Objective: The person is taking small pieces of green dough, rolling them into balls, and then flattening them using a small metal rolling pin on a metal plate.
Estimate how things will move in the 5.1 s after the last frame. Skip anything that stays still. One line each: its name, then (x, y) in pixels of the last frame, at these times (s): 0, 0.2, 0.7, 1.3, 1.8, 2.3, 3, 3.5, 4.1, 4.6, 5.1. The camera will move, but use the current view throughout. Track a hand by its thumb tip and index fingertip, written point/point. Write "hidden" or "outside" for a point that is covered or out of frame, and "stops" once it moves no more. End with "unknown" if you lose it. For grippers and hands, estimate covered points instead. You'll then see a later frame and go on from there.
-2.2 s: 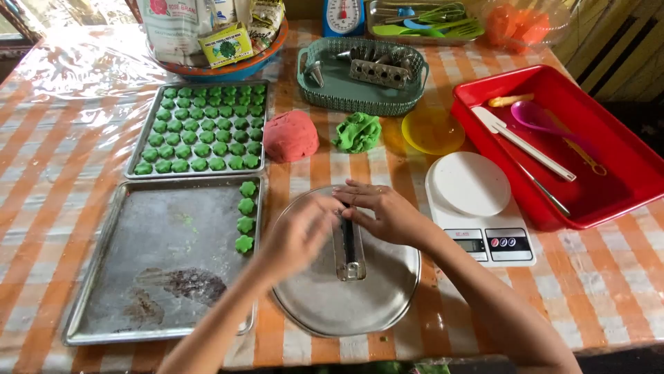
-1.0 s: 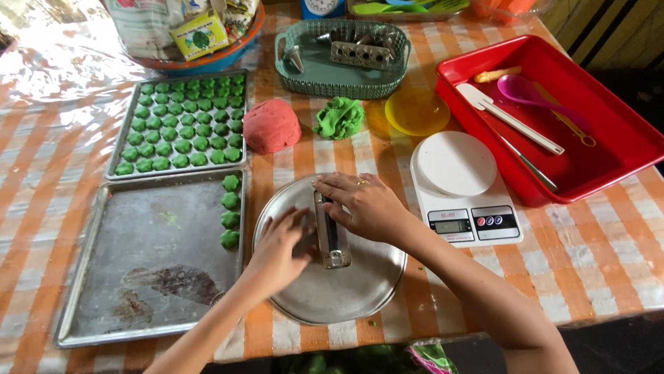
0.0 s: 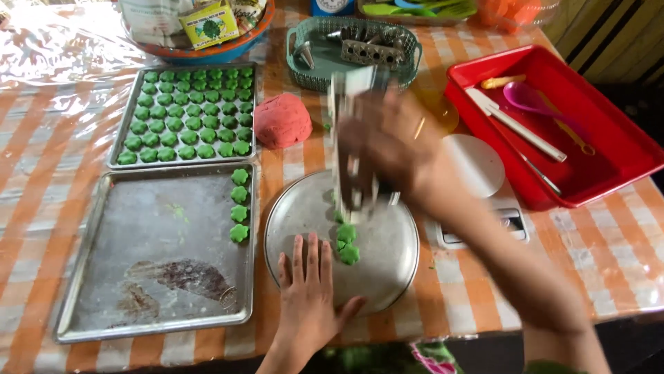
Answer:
rectangular metal cookie press with black handle: (353, 145) (348, 39) (372, 51) (369, 74) stops
green flower-shaped dough piece: (335, 196) (335, 196) (335, 196) (335, 196) (346, 195) (346, 195) (252, 248) (240, 250) (238, 248) (251, 244) (251, 244)
left hand: (365, 297)/(322, 243) (361, 301)/(323, 244) (365, 299)/(324, 245) (338, 188)/(345, 177) (345, 186)/(345, 182) (345, 185)/(346, 188) (248, 253)/(250, 241) (232, 249)/(237, 242) (241, 258)/(235, 243) (270, 248)/(264, 226) (345, 217)/(352, 212)
right hand: (351, 143)/(343, 126) (368, 36)/(366, 12) (376, 83)/(358, 58) (379, 224)/(367, 209) (381, 220)/(369, 208) (381, 221)/(367, 209) (382, 232)/(366, 211) (383, 227)/(365, 209) (380, 227)/(364, 210) (381, 229)/(365, 210) (378, 222)/(366, 209)

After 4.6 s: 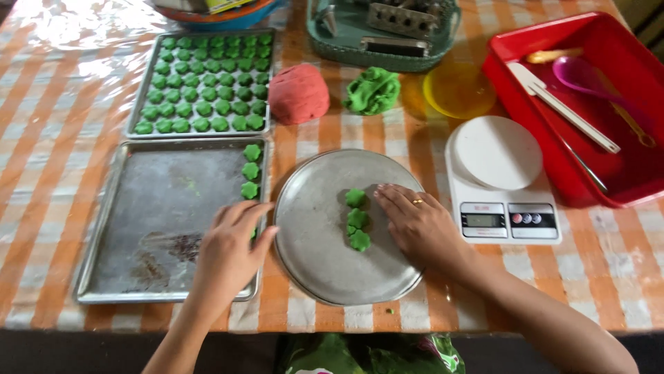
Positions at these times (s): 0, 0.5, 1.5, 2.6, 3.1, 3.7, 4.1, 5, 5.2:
green flower-shaped dough piece: (355, 197) (357, 198) (361, 199) (361, 195) (376, 198) (372, 202) (372, 210) (242, 253) (240, 252)
left hand: (276, 230)/(272, 208) (356, 203)/(364, 197) (355, 195)/(359, 193) (355, 202)/(363, 187) (375, 206)/(370, 194) (374, 207)/(371, 199) (373, 213)/(373, 203) (236, 252)/(238, 244) (242, 257)/(238, 243)
right hand: (392, 219)/(377, 198) (389, 212)/(379, 197) (386, 206)/(378, 196) (394, 208)/(379, 190) (383, 212)/(378, 209) (387, 206)/(381, 205) (390, 203)/(383, 206) (389, 214)/(384, 215) (390, 216)/(385, 217)

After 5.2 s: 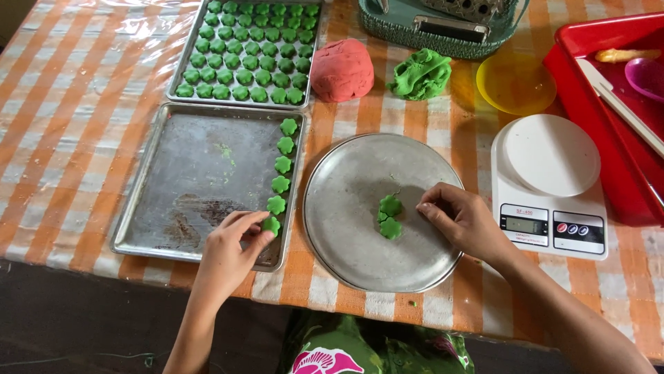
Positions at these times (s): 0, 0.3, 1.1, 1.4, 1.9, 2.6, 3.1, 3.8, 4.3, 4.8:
green flower-shaped dough piece: (390, 206) (390, 206) hidden hidden hidden (415, 183) (423, 195) (254, 252) (265, 250) (266, 249)
left hand: (271, 230)/(267, 216) (276, 238)/(267, 217) (374, 203)/(403, 217) (374, 201)/(394, 214) (374, 197)/(397, 215) (418, 190)/(419, 176) (423, 201)/(424, 188) (246, 258)/(251, 245) (259, 252)/(262, 239) (263, 259)/(261, 243)
right hand: (425, 209)/(419, 209) (422, 209)/(419, 213) (430, 210)/(423, 198) (429, 209)/(423, 199) (430, 208)/(425, 200) (426, 201)/(416, 191) (424, 198)/(417, 198) (435, 195)/(426, 189) (432, 197)/(423, 195) (430, 199)/(421, 198)

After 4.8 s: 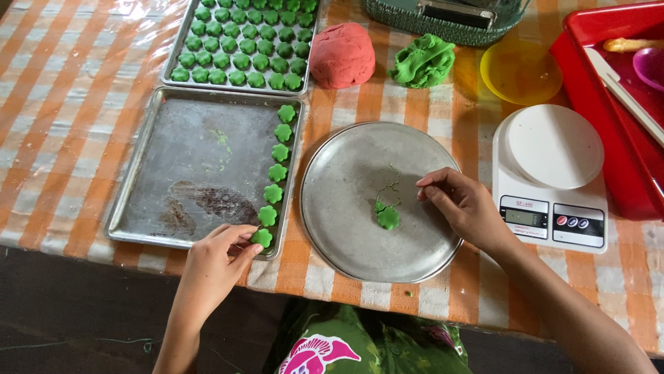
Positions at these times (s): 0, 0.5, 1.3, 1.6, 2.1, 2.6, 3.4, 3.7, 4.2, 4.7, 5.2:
green flower-shaped dough piece: (388, 217) (388, 217) (388, 217) (388, 217) (388, 219) (390, 219) (389, 219) (395, 216) (412, 197) (407, 197) (410, 192)
tiny green dough scrap: (380, 207) (392, 202) (410, 195) (414, 193) hidden hidden hidden hidden hidden hidden hidden
left hand: (258, 248)/(257, 232) (366, 216)/(375, 208) (399, 201)/(406, 193) (384, 208)/(385, 199) (381, 228)/(377, 210) (380, 213)/(380, 212) (381, 228)/(381, 213) (387, 227)/(387, 216) (402, 194)/(401, 191) (400, 196)/(406, 186) (394, 202)/(406, 180)
right hand: (428, 190)/(419, 188) (418, 209)/(404, 197) (411, 209)/(404, 194) (417, 201)/(411, 193) (402, 213)/(394, 206) (400, 211)/(396, 205) (400, 215)/(402, 208) (403, 210)/(400, 204) (411, 204)/(407, 202) (413, 198)/(407, 189) (414, 206)/(416, 190)

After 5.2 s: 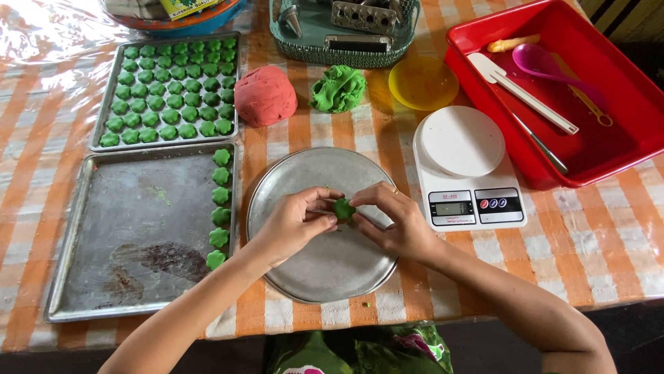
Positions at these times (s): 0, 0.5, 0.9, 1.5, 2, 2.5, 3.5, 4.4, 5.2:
green flower-shaped dough piece: (343, 209) (345, 211) (344, 207) (198, 152) (206, 159) stops
left hand: (337, 220)/(345, 197) (340, 223)/(346, 198) (341, 221)/(344, 190) (199, 158)/(198, 144) (200, 159)/(203, 151) (212, 166)/(202, 151) (341, 283)/(316, 241) stops
right hand: (353, 220)/(350, 206) (357, 218)/(352, 205) (358, 219)/(357, 198) (359, 219)/(349, 204) (360, 223)/(347, 209) (354, 223)/(343, 211) (347, 206)/(345, 215) (338, 195)/(334, 200) (354, 219)/(339, 224)

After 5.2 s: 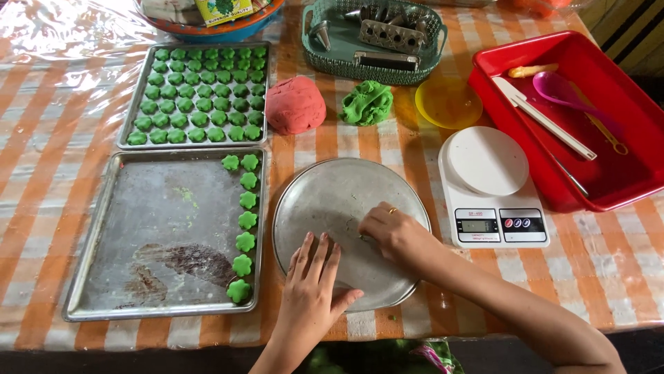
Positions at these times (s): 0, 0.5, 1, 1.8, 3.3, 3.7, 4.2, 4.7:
lump of green dough: (366, 103) (366, 103) (366, 103) (366, 103) (377, 84) (423, 117) (413, 211) (387, 217)
left hand: (363, 291)/(339, 249) (363, 292)/(339, 250) (364, 293)/(339, 248) (359, 289)/(336, 245) (365, 99)/(369, 73) (418, 134)/(403, 100) (382, 195)/(383, 190) (341, 204)/(369, 197)
right hand: (377, 230)/(362, 234) (368, 234)/(366, 243) (352, 225)/(352, 230) (377, 99)/(360, 100) (465, 139)/(465, 132) (429, 102)/(428, 63) (403, 183)/(405, 205) (363, 186)/(331, 166)

